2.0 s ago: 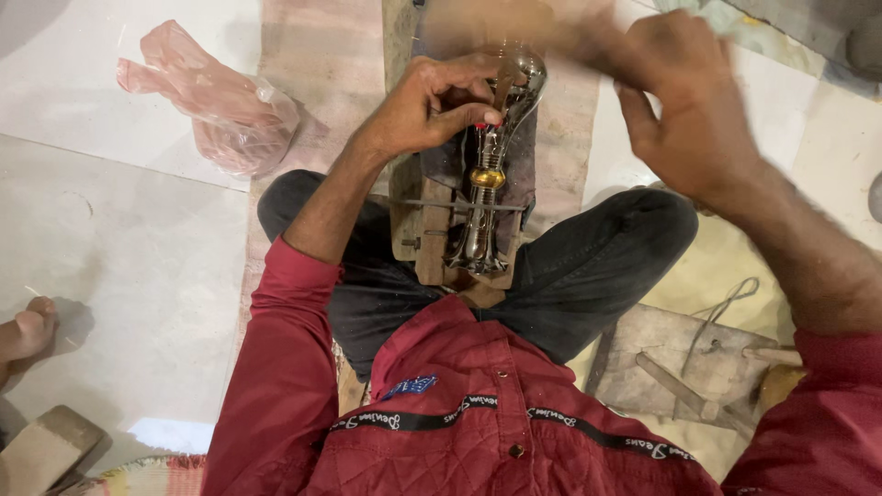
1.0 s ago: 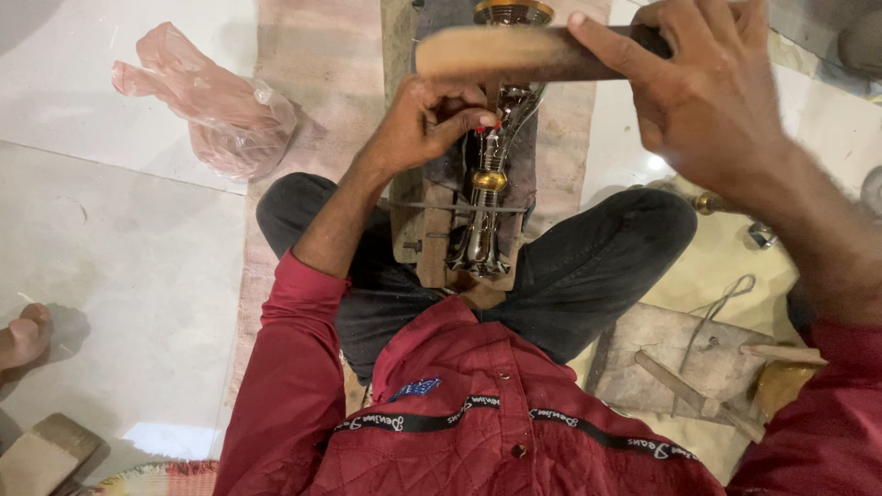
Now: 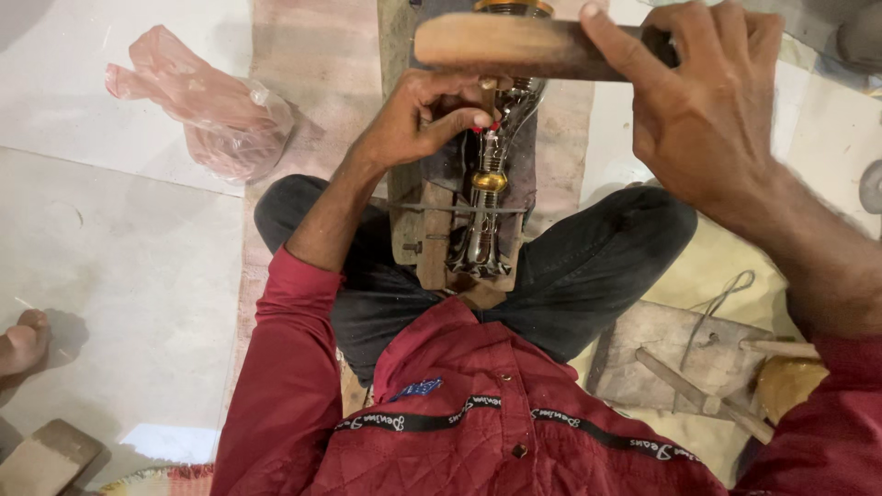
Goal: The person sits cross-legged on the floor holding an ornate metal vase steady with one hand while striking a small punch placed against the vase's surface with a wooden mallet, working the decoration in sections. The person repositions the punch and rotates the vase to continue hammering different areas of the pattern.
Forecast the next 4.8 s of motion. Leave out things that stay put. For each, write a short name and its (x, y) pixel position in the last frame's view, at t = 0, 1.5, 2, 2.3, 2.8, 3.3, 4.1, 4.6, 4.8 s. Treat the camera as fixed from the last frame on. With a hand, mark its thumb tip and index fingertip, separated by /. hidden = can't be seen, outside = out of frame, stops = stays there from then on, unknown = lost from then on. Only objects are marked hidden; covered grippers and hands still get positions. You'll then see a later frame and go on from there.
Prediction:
wooden mallet stick: (549, 47) (631, 45) (628, 43) (627, 46) (561, 62) (574, 65) (651, 67) (579, 77) (579, 76)
small punch: (488, 94) (497, 83) (503, 86) (511, 85) (507, 92) (513, 89) (521, 89) (519, 97) (520, 98)
left hand: (491, 117)/(500, 106) (483, 114)/(497, 60) (488, 118)/(498, 65) (499, 115)/(513, 57) (494, 118)/(508, 67) (498, 116)/(514, 76) (499, 121)/(523, 61) (503, 123)/(528, 70) (502, 122)/(531, 67)
right hand: (641, 78)/(599, 22) (603, 73)/(621, 11) (601, 93)/(615, 28) (600, 100)/(607, 32) (599, 102)/(616, 40) (597, 110)/(625, 43) (606, 121)/(630, 62) (610, 128)/(641, 72) (612, 125)/(640, 69)

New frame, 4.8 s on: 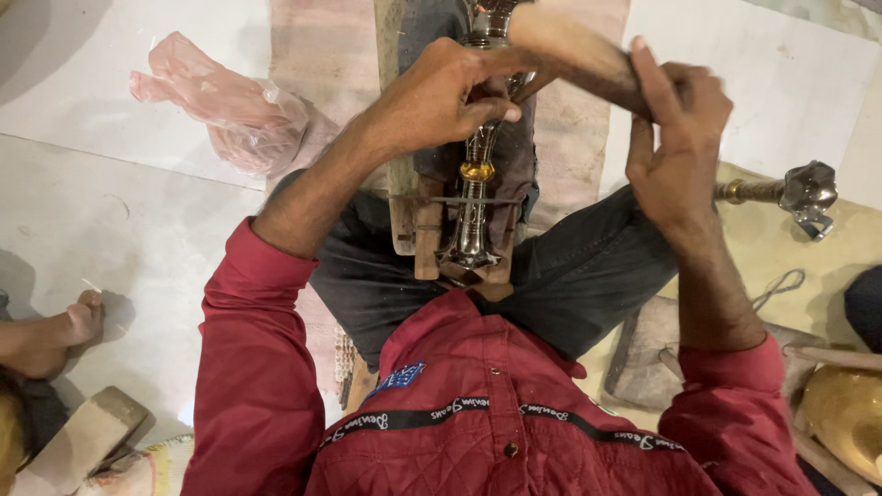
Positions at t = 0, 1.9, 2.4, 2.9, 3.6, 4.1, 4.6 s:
wooden mallet stick: (595, 62) (560, 38) (565, 42) (556, 48) (595, 49) (680, 5) (673, 11)
small punch: (532, 87) hidden hidden hidden (507, 53) (508, 47) (511, 47)
left hand: (514, 113)/(542, 54) outside outside outside (499, 77)/(505, 29) (492, 76)/(501, 28) (503, 75)/(506, 25)
right hand: (633, 112)/(659, 51) (505, 45)/(510, 43) (510, 38)/(511, 49) (530, 62)/(530, 68) (648, 90)/(667, 70) (666, 44)/(672, 7) (648, 51)/(645, 8)

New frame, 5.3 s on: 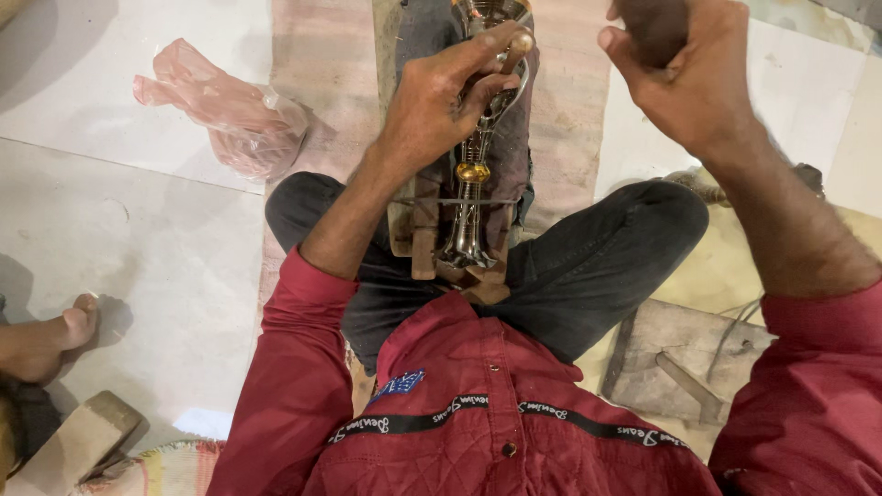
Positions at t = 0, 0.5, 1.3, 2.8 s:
wooden mallet stick: (653, 25) (558, 21) (673, 22) (500, 22)
small punch: (515, 52) (515, 60) (532, 45) hidden
left hand: (506, 85)/(510, 42) (512, 80)/(525, 25) (514, 80)/(532, 20) (492, 79)/(477, 36)
right hand: (653, 45)/outside (631, 45)/(632, 3) (638, 45)/(648, 23) (628, 25)/(637, 15)

